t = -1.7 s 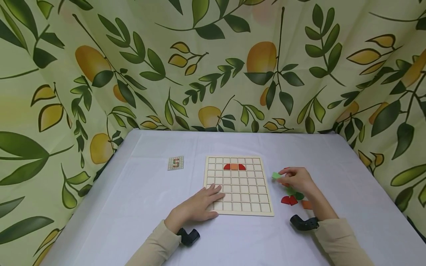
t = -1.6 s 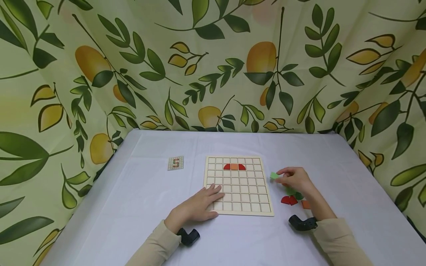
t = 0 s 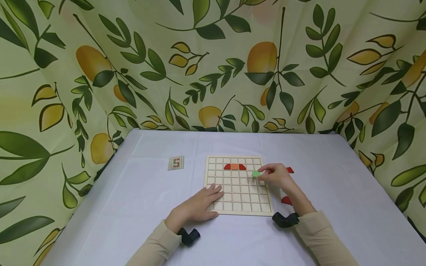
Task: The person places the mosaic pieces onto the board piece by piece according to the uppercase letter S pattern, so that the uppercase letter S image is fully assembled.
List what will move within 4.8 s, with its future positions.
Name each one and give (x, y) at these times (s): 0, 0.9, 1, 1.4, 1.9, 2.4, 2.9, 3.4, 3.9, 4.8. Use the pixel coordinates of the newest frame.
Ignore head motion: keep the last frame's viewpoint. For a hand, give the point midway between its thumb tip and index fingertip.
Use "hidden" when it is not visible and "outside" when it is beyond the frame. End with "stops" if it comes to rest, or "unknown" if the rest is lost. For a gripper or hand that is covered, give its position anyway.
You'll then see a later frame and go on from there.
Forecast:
light green square tile: (256, 174) (247, 175) (245, 174) (242, 174) (238, 174) (233, 174) (230, 174) stops
right hand: (260, 175) (250, 177) (249, 177) (245, 176) (241, 175) (237, 176) (234, 175) stops

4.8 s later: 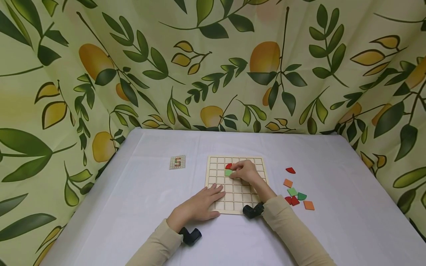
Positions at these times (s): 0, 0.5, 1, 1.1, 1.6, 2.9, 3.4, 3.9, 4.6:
right hand: (233, 174) (234, 175) (237, 177) (238, 178) (244, 181) (266, 190) (274, 191) (286, 195) (299, 197)

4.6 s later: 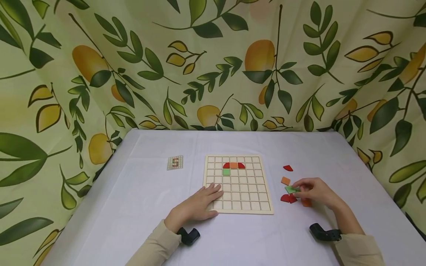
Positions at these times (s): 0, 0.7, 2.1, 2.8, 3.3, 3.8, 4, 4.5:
dark green quarter-circle tile: (297, 190) (299, 190) (300, 189) (290, 186) (280, 184) (268, 182) (265, 183) (258, 182)
right hand: (296, 194) (302, 194) (305, 193) (295, 189) (284, 187) (273, 185) (270, 185) (262, 185)

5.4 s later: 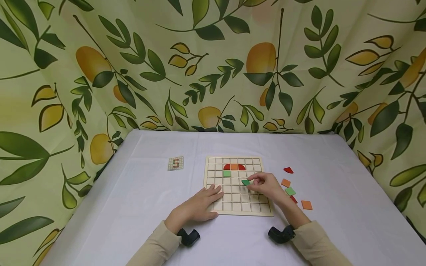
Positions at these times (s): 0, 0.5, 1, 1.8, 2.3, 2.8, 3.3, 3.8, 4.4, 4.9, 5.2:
dark green quarter-circle tile: (246, 183) (239, 182) (233, 181) (229, 179) stops
right hand: (250, 185) (243, 185) (237, 183) (232, 181) (231, 182) (231, 182) (230, 182) (231, 182) (239, 185) (250, 187) (258, 188)

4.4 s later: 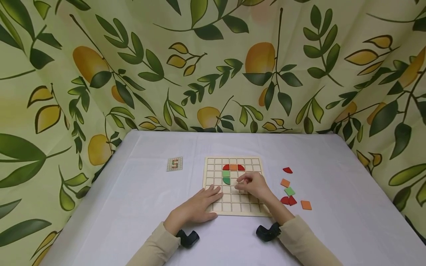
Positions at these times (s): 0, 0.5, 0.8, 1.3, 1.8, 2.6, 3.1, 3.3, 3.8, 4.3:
right hand: (239, 186) (249, 187) (257, 189) (274, 190) (290, 195) (310, 206) (312, 208) (312, 209) (312, 208) (307, 203)

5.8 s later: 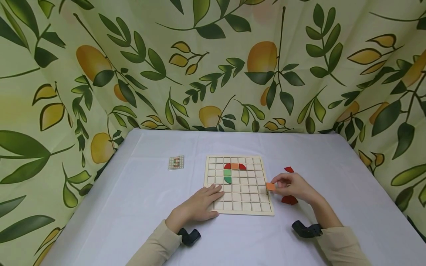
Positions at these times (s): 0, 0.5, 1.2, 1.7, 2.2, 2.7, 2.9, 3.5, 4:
orange square tile: (271, 186) (265, 184) (257, 182) (252, 182) (246, 181) (242, 181) (241, 181) (237, 180) (237, 179)
right hand: (276, 190) (269, 187) (261, 186) (255, 185) (250, 184) (245, 184) (244, 184) (241, 183) (240, 182)

